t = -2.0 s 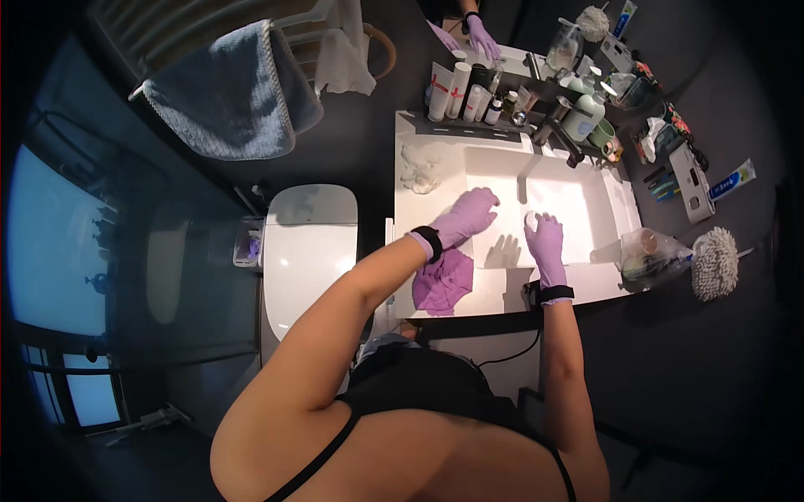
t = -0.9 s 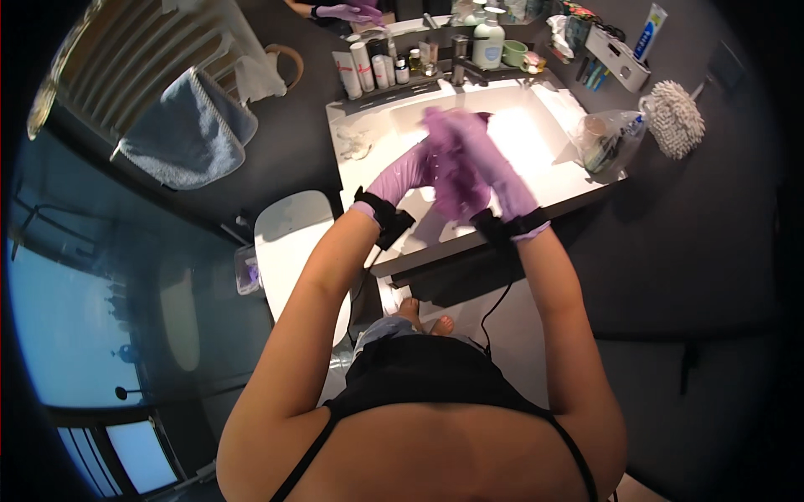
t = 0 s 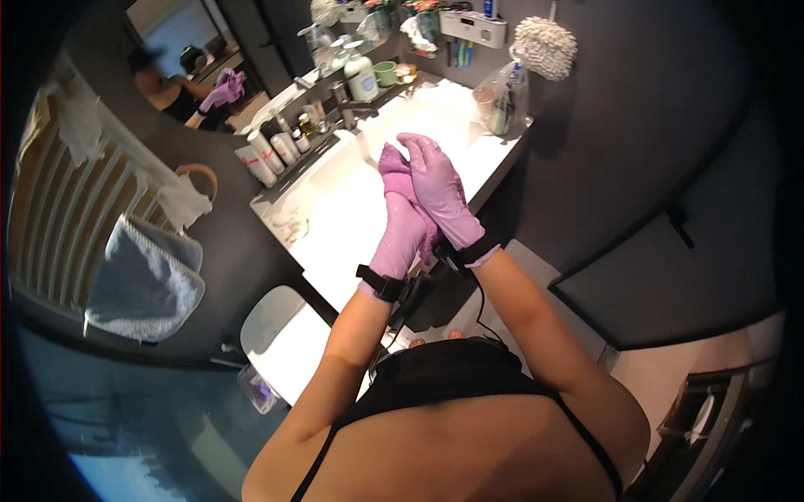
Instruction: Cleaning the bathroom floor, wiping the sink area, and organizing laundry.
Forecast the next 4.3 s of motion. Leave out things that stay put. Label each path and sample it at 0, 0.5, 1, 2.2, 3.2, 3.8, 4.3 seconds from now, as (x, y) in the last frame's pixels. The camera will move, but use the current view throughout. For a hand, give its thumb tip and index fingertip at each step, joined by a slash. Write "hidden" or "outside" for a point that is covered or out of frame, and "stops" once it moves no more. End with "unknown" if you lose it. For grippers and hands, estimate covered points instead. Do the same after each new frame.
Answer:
purple cleaning cloth: (404, 186) (467, 176) (504, 174) (450, 193) (429, 198) (370, 208) (348, 254)
left hand: (392, 152)/(427, 148) (449, 158)/(454, 149) (470, 148)/(517, 154) (453, 168)/(436, 147) (367, 179)/(373, 164) (341, 201)/(351, 201) (332, 232)/(339, 226)
right hand: (417, 147)/(410, 133) (472, 188)/(464, 174) (486, 167)/(475, 164) (453, 205)/(453, 186) (396, 233)/(389, 202) (404, 179)/(389, 186) (405, 158)/(380, 166)

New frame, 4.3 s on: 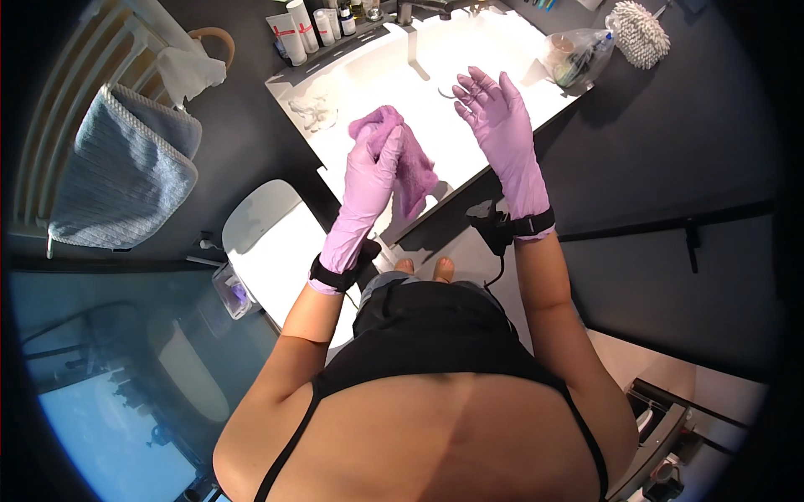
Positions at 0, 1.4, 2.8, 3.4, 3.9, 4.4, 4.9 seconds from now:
purple cleaning cloth: (402, 161) (485, 134) hidden hidden hidden hidden (437, 235)
left hand: (398, 131)/(399, 125) (348, 185)/(342, 169) (563, 202)/(549, 182) (722, 362)/(728, 361) (734, 386)/(738, 383) (735, 414)/(738, 410) (654, 469)/(652, 472)
right hand: (502, 75)/(466, 72) (483, 159)/(474, 157) (593, 384)/(595, 383) outside unknown

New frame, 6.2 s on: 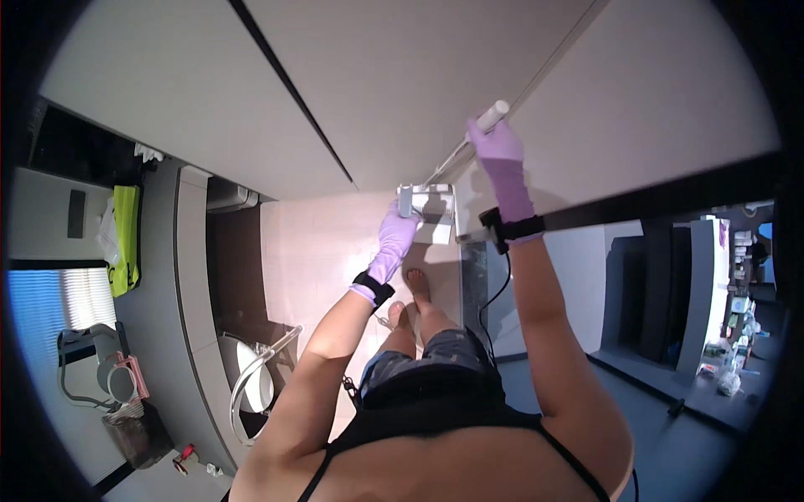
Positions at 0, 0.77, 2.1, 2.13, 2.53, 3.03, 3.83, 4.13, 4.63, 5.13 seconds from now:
white broom: (455, 156) (437, 217) (487, 318) (490, 320) (485, 323) (481, 350) outside outside outside outside
long-handled dustpan: (423, 211) (391, 257) (436, 278) (437, 278) (440, 284) (422, 294) (435, 392) (436, 450) outside (457, 500)
left hand: (418, 217)/(405, 202) (378, 337)/(371, 306) (477, 333)/(462, 306) (478, 332)/(462, 306) (472, 327)/(456, 304) (459, 352)/(458, 329) (473, 470)/(479, 464) (475, 486)/(486, 478) outside/(489, 500) outside
right hand: (469, 142)/(480, 144) (444, 193)/(453, 191) (461, 305)/(466, 292) (460, 308)/(465, 294) (475, 325)/(474, 300) (439, 362)/(445, 330) outside outside outside outside

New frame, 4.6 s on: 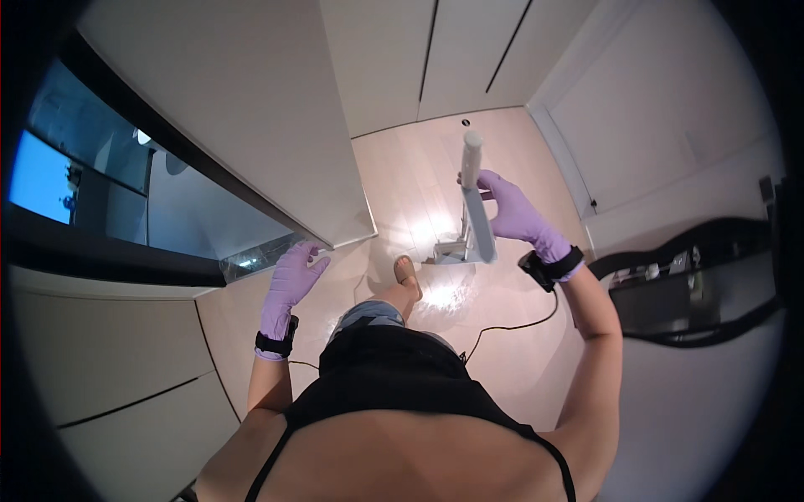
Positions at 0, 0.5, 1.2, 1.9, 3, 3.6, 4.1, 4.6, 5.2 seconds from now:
white broom: (469, 188) (349, 284) (418, 329) (381, 278) hidden hidden hidden hidden hidden
long-handled dustpan: (465, 243) (405, 275) (427, 282) (392, 258) hidden hidden hidden hidden hidden
left hand: (322, 266)/(315, 252) (366, 282)/(352, 244) (434, 272)/(386, 269) (399, 240)/(368, 257) (554, 421)/(556, 411) (565, 457)/(564, 451) outside outside outside
right hand: (459, 239)/(451, 190) (448, 256)/(409, 213) (436, 293)/(382, 278) (401, 243)/(380, 232) (455, 386)/(447, 373) outside outside outside outside

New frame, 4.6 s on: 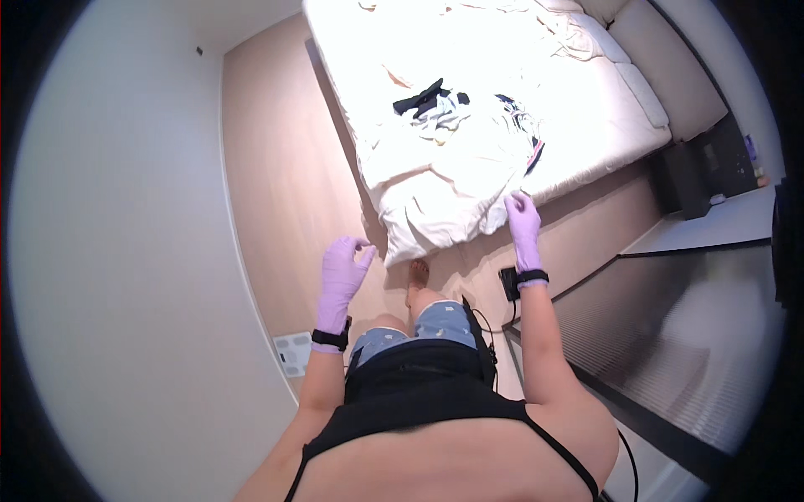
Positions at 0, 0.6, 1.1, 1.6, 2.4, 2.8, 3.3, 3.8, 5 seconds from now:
white and blue sock: hidden (440, 95) (403, 83) (403, 64) (430, 82) (422, 68) (414, 63) (415, 66) (417, 49)
left hand: (372, 249)/(363, 245) (370, 110)/(368, 107) (385, 73)/(388, 73) (390, 69)/(396, 63) (399, 54)/(405, 59) (417, 62)/(424, 65) (406, 67)/(412, 69) (403, 64)/(410, 67) (403, 44)/(412, 46)
right hand: (501, 205)/(506, 194) (427, 94)/(434, 90) (416, 97)/(424, 95) (414, 92)/(420, 91) (447, 85)/(450, 85) (427, 64)/(431, 63) (423, 51)/(426, 51) (422, 64)/(424, 65) (424, 60)/(426, 61)

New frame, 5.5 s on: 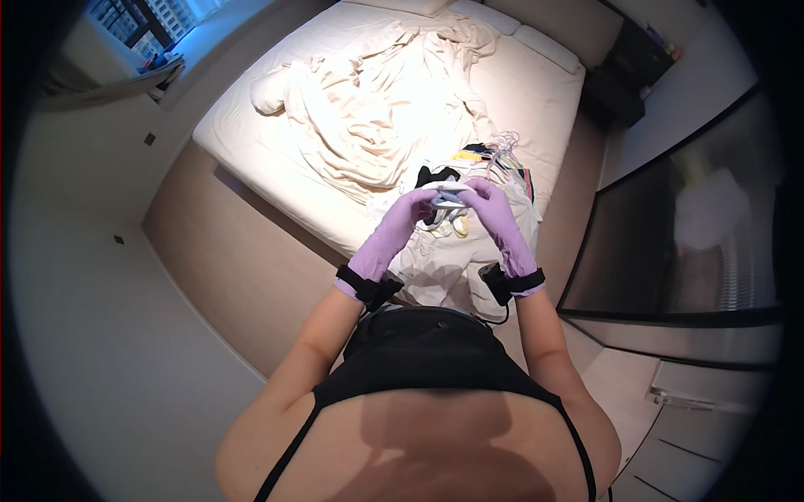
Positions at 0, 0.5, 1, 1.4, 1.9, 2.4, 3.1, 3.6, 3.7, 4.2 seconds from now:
white and blue sock: (447, 193) (442, 191) (452, 200) (444, 189) (452, 194) (462, 196) (473, 211) (468, 253) (472, 250) (492, 237)
left hand: (435, 196)/(438, 188) (435, 196)/(433, 184) (427, 190)/(430, 177) (423, 181)/(432, 173) (430, 183)/(445, 180) (434, 188)/(445, 186) (431, 210)/(423, 217) (429, 229)/(435, 243) (437, 238)/(438, 250) (425, 241)/(418, 236)
right hand: (457, 197)/(456, 196) (450, 205)/(459, 198) (483, 197)/(485, 192) (486, 190)/(487, 187) (489, 201)/(487, 198) (500, 198)/(491, 195) (507, 216)/(505, 213) (513, 235)/(509, 237) (507, 231)/(506, 232) (462, 207)/(469, 205)

